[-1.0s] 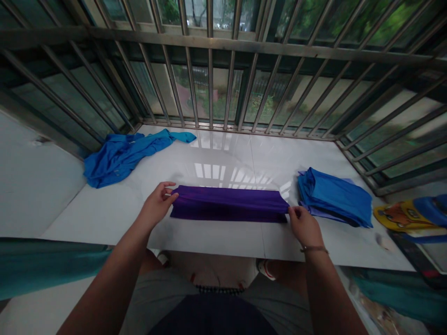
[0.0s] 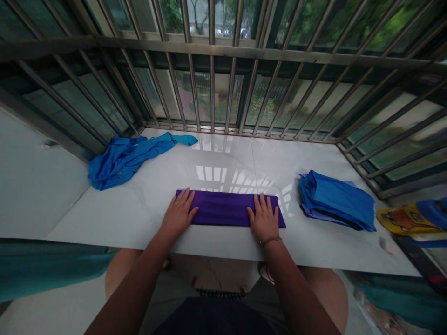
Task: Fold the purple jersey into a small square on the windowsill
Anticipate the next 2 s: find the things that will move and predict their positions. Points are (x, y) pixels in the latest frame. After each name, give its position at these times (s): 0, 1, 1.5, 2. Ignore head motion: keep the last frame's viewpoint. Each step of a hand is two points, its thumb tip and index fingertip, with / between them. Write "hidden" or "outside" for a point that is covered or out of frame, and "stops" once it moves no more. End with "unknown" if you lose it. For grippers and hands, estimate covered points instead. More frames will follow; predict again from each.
left hand: (196, 206)/(195, 192) (188, 199)/(193, 200) (199, 200)/(195, 200) (199, 213)/(205, 212)
right hand: (249, 207)/(254, 195) (240, 191)/(237, 185) (194, 227)/(193, 226) (241, 207)/(245, 205)

